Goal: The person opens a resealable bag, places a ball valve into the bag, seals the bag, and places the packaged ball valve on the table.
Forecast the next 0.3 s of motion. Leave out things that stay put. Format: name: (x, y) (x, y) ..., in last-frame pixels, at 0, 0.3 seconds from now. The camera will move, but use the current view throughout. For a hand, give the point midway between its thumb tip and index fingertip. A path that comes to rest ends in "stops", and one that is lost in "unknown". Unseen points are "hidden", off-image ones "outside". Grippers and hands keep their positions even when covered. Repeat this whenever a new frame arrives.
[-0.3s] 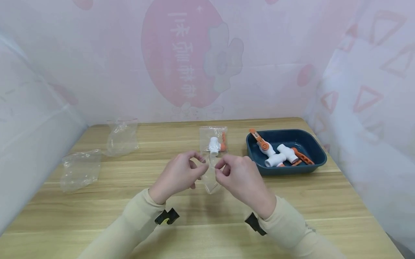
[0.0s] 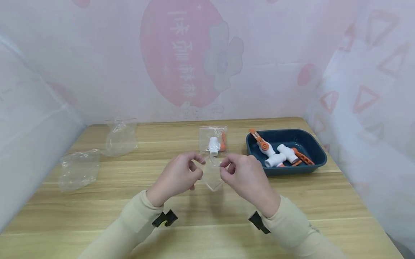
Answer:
right hand: (217, 169) (220, 160)

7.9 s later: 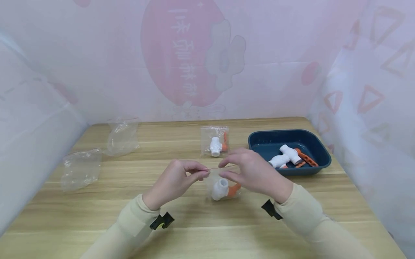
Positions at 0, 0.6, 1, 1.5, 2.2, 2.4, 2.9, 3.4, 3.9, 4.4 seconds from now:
right hand: (215, 171) (210, 175) (213, 175) (215, 175) (219, 174) (219, 175) (222, 175) (224, 175) (228, 175) (231, 175)

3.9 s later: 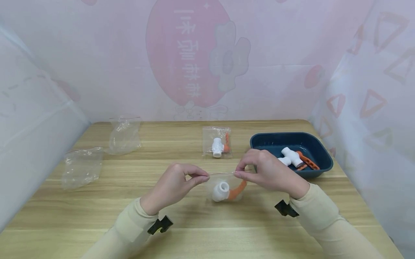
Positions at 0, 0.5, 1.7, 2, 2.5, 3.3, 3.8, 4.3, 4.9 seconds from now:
right hand: (231, 176) (233, 176) (243, 174) (228, 173) (209, 178) (213, 178) (218, 178) (226, 176) (232, 175)

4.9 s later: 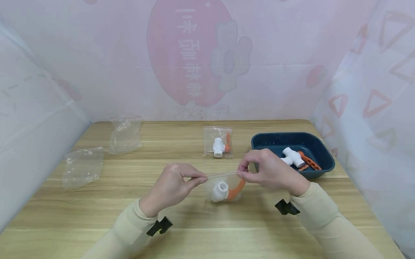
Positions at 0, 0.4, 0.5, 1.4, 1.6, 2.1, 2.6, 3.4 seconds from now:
clear resealable bag: (224, 188) (225, 188) (225, 188) (225, 189) (224, 191) (220, 193) (218, 192) (209, 184)
white ball valve with orange handle: (224, 193) (224, 192) (224, 192) (224, 193) (223, 197) (218, 199) (216, 198) (208, 190)
left hand: (201, 179) (201, 180) (201, 179) (200, 181) (199, 181) (195, 181) (194, 178) (184, 175)
right hand: (234, 175) (239, 174) (240, 174) (245, 177) (244, 177) (237, 172) (234, 175) (222, 170)

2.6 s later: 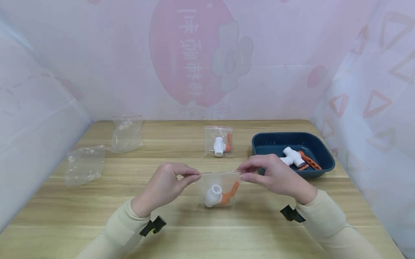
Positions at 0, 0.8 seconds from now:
clear resealable bag: (219, 190) (210, 183)
white ball valve with orange handle: (217, 196) (209, 188)
left hand: (195, 177) (185, 173)
right hand: (235, 173) (223, 168)

